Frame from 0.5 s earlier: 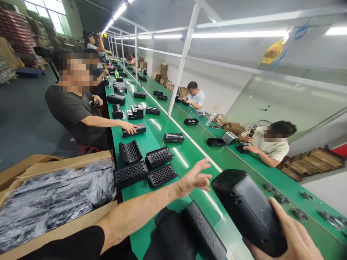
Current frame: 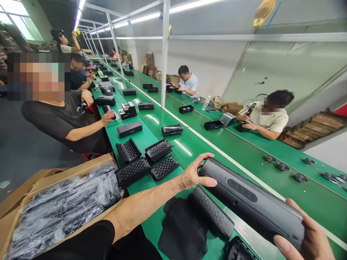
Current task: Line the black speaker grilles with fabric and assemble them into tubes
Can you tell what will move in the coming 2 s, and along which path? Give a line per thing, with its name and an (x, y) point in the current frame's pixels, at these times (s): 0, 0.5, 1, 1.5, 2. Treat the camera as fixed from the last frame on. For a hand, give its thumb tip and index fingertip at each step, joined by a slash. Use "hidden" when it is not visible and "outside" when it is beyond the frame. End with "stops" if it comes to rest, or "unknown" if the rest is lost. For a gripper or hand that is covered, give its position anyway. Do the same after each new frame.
black speaker tube with grille: (250, 202) (241, 211) (231, 218) (238, 221) (239, 223)
left hand: (217, 186)/(213, 157) (219, 182)/(214, 170) (214, 183)/(208, 185) (214, 190)/(212, 184) (216, 197)/(214, 183)

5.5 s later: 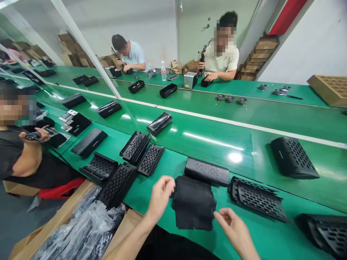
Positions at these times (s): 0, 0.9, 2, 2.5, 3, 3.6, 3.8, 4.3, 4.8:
black fabric sheet: (194, 202) (232, 211) (264, 205) (276, 220) (273, 229) (274, 230) (271, 229) (266, 225) (261, 216)
black perforated speaker grille: (257, 199) (257, 199) (257, 199) (269, 220) (266, 227) (268, 229) (264, 227) (260, 224) (255, 215)
left hand: (170, 183)/(172, 186) (186, 207)/(189, 204) (242, 193)/(240, 193) (250, 194)/(238, 198) (247, 199)/(240, 201) (245, 196)/(238, 203) (241, 195)/(237, 202) (237, 194)/(233, 192) (240, 197)/(240, 193)
right hand: (213, 213)/(218, 217) (250, 211)/(247, 209) (286, 209)/(287, 210) unknown

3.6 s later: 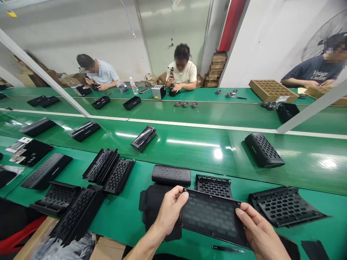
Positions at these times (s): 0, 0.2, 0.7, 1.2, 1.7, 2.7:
black fabric sheet: (211, 217) (209, 216) (207, 214) (202, 207) (202, 208) (197, 200)
black perforated speaker grille: (211, 217) (209, 216) (207, 214) (202, 207) (203, 208) (197, 201)
left hand: (188, 192)/(186, 200) (185, 192)/(186, 199) (181, 192)/(183, 190) (181, 194)/(184, 190) (183, 194)/(187, 191) (176, 185)/(177, 180)
right hand: (236, 207)/(235, 205) (235, 209)/(235, 207) (234, 208)/(234, 202) (213, 205)/(226, 196) (208, 206)/(224, 197) (221, 201)/(216, 200)

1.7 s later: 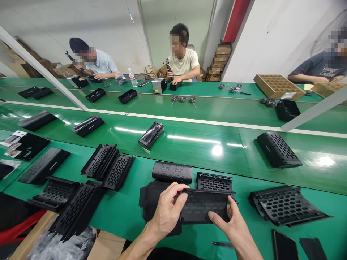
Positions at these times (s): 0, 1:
black fabric sheet: (205, 207) (199, 200)
black perforated speaker grille: (205, 207) (199, 200)
left hand: (185, 194)/(189, 190) (177, 183)/(178, 179)
right hand: (211, 206)/(226, 195) (225, 201)/(218, 199)

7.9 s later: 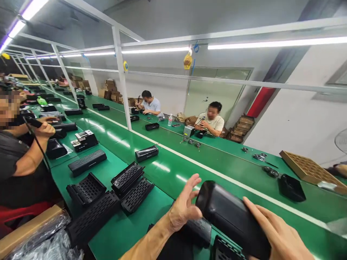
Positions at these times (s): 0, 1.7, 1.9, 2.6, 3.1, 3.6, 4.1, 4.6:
black speaker tube with grille: (233, 219) outside outside outside outside (294, 257) (302, 190) (303, 204)
left hand: (205, 212)/(202, 179) (190, 245)/(189, 239) (190, 253)/(187, 257) outside/(193, 254) outside/(205, 249) outside/(214, 228) (221, 199)/(211, 189) outside
right hand: (249, 240)/(245, 200) outside outside outside unknown

